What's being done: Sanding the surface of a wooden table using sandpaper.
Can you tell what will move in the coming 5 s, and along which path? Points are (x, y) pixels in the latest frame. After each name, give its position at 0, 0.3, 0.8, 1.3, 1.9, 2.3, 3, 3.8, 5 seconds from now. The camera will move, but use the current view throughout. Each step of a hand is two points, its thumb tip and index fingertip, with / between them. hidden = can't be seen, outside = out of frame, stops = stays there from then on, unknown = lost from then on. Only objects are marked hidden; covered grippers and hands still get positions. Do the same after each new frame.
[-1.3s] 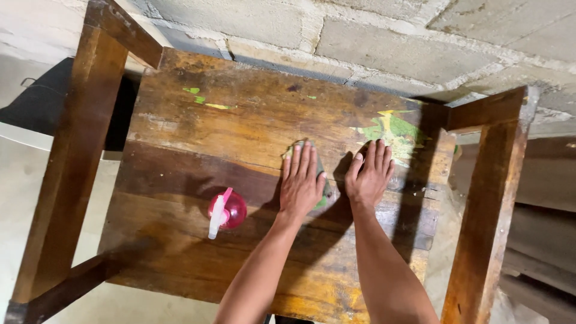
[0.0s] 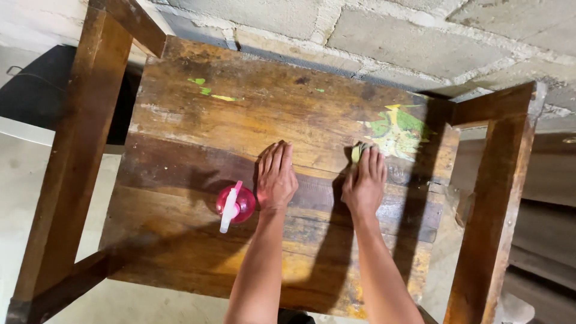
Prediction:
folded green-grey sandpaper: (363, 152) (330, 146) (340, 153) (343, 156) (333, 144) (341, 157) (328, 146) (317, 133) (354, 153)
left hand: (289, 162)/(288, 142) (288, 162)/(287, 141) (294, 158)/(289, 155) (294, 159)/(289, 155) (288, 162)/(288, 149) (288, 163)/(285, 141) (285, 163)/(286, 143) stops
right hand: (352, 165)/(363, 147) (325, 162)/(334, 143) (336, 167)/(344, 150) (337, 172)/(343, 155) (326, 158)/(334, 139) (333, 171)/(341, 153) (321, 162)/(324, 142) (313, 147)/(319, 127) (347, 168)/(354, 150)

